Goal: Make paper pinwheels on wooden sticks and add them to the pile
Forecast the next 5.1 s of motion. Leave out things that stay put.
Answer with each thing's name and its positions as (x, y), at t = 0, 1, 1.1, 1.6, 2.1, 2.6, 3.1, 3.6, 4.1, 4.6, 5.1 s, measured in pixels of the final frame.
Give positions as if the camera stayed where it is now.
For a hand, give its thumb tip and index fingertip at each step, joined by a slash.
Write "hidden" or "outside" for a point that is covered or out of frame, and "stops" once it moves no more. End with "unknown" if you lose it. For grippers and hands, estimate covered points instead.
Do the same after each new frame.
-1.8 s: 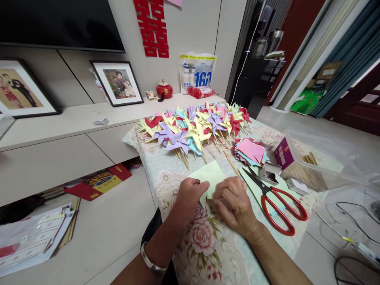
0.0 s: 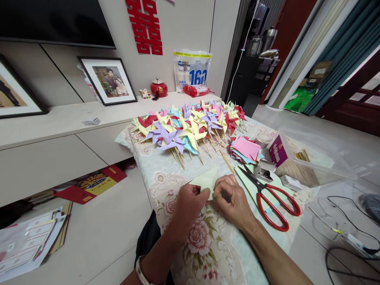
light green paper pinwheel: (206, 181) (210, 205) (212, 203) (213, 207) (217, 194) (217, 193) (204, 179) (205, 180) (207, 183) stops
left hand: (210, 191)/(204, 200) (199, 201)/(195, 201) (202, 200)/(198, 200) (205, 202)/(201, 197) (212, 187)/(209, 186) (219, 192)/(216, 197) (203, 180)/(198, 186) (205, 185)/(202, 193) (209, 189)/(202, 197) stops
right hand: (216, 192)/(218, 199) (216, 198)/(211, 171) (213, 201)/(210, 171) (213, 204)/(209, 171) (216, 191)/(219, 165) (217, 189)/(220, 166) (217, 196)/(211, 191) (212, 197)/(211, 201) (215, 191)/(218, 198) stops

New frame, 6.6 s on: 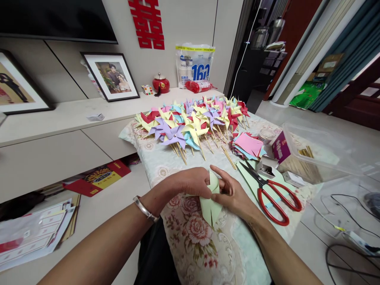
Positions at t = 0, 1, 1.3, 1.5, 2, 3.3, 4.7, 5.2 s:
light green paper pinwheel: (212, 199) (215, 185) (207, 180) (200, 173) (204, 176) (209, 179) (216, 180) (217, 181)
left hand: (205, 195)/(200, 190) (219, 187)/(216, 183) (210, 180)/(209, 177) (201, 175)/(198, 172) unknown
right hand: (211, 196)/(209, 166) (215, 185)/(219, 162) (222, 180)/(226, 161) (217, 189)/(211, 183) (212, 190)/(211, 194) (216, 187)/(219, 193) (267, 170)/(267, 176) (267, 169)/(261, 171)

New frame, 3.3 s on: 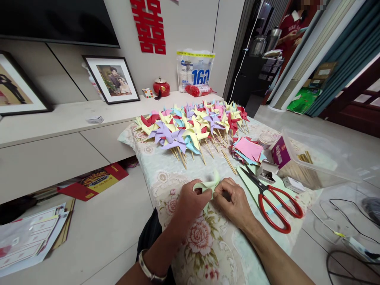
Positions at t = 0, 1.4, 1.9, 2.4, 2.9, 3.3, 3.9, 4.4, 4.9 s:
light green paper pinwheel: (210, 184) (217, 186) (218, 187) (219, 187) (212, 184) (199, 180) (197, 178) (201, 169) (207, 169)
small metal pin: hidden hidden hidden hidden (271, 165) (216, 170) hidden hidden (215, 176)
left hand: (210, 192)/(206, 193) (218, 187)/(213, 184) (219, 187)/(214, 185) (220, 188)/(214, 185) (213, 184)/(210, 183) (200, 177)/(197, 173) (196, 177)/(191, 174) (203, 169)/(200, 170) (207, 173)/(204, 174)
right hand: (217, 193)/(220, 200) (267, 175)/(267, 182) (267, 174)/(262, 176) (270, 174)/(265, 175) (264, 173)/(264, 175) (219, 177)/(218, 179) (218, 178)/(213, 179) (220, 174)/(221, 180) (220, 174)/(218, 180)

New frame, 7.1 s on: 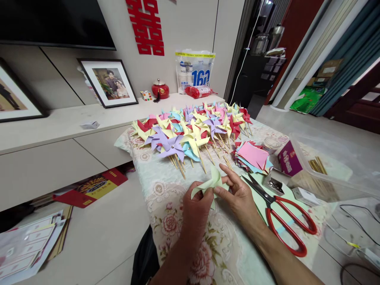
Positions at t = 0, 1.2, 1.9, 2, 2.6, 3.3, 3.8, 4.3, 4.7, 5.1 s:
wooden stick: hidden hidden hidden hidden hidden hidden hidden hidden (242, 167) (209, 206)
left hand: (214, 189)/(209, 192) (214, 190)/(210, 192) (216, 189)/(210, 190) (216, 188)/(210, 186) (210, 185)/(206, 185) (214, 186)/(209, 185) (213, 186)/(209, 185) (213, 187)/(209, 185) (206, 183)/(202, 179) (208, 184)/(205, 184)
right hand: (214, 186)/(219, 165) (215, 184)/(218, 169) (221, 181)/(220, 168) (222, 181)/(220, 168) (254, 171)/(252, 160) (295, 144)/(293, 144) (280, 159)/(278, 162) (305, 133)/(304, 134) (246, 183)/(250, 183) (210, 205)/(215, 208)

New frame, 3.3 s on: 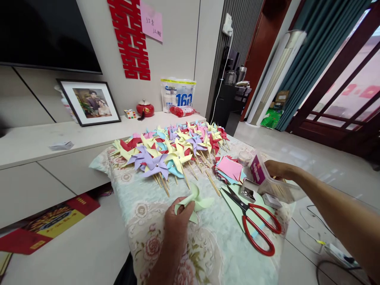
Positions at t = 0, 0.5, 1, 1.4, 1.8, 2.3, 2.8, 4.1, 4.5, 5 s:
light green paper pinwheel: (195, 202) (195, 202) (195, 201) (188, 200) (190, 201) (198, 201) (204, 200) (206, 234) (208, 229) (209, 228)
wooden stick: hidden hidden hidden (218, 180) (192, 221) (186, 194) hidden (183, 203) (196, 217) (195, 228)
left hand: (196, 200)/(192, 200) (195, 201)/(192, 200) (195, 201)/(192, 200) (189, 198)/(185, 195) (190, 199)/(188, 199) (199, 206)/(194, 205) (193, 204)/(194, 203) (187, 206)/(186, 202) (200, 217)/(200, 215) (203, 218)/(202, 218)
right hand: (259, 157)/(258, 157) (251, 170)/(250, 172) (264, 148)/(264, 149) (221, 194)/(224, 193) (193, 219)/(198, 222) (196, 207)/(199, 205) (203, 202)/(205, 200) (201, 234)/(203, 229) (204, 220)/(207, 220) (206, 220)/(207, 220)

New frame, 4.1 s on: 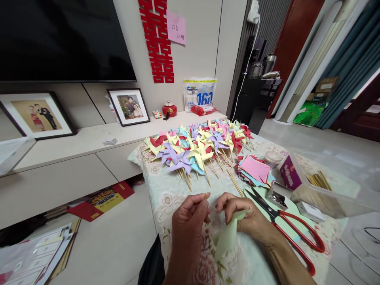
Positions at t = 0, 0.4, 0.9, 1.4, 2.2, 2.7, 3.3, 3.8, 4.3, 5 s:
light green paper pinwheel: (229, 232) (232, 227) (234, 226) (233, 225) (234, 228) (235, 228) (232, 223) (234, 226) (235, 225) (222, 204)
wooden stick: (205, 198) (218, 213) (218, 224) (225, 215) (224, 214) (219, 222) (223, 215) (225, 216) (225, 215) hidden
left hand: (210, 201)/(209, 197) (223, 214)/(223, 212) (227, 216)/(226, 216) (230, 216)/(229, 216) (227, 214)/(226, 216) (229, 216)/(229, 220) (225, 216)/(228, 217) (223, 217)/(228, 222) (224, 221)/(231, 222) (226, 213)/(219, 213)
right hand: (224, 231)/(226, 227) (227, 217)/(230, 218) (230, 218)/(231, 218) (227, 217)/(231, 217) (230, 217)/(230, 216) (230, 215)/(230, 216) (227, 214)/(227, 206) (229, 214)/(228, 211) (229, 213)/(230, 213) (220, 210)/(219, 209)

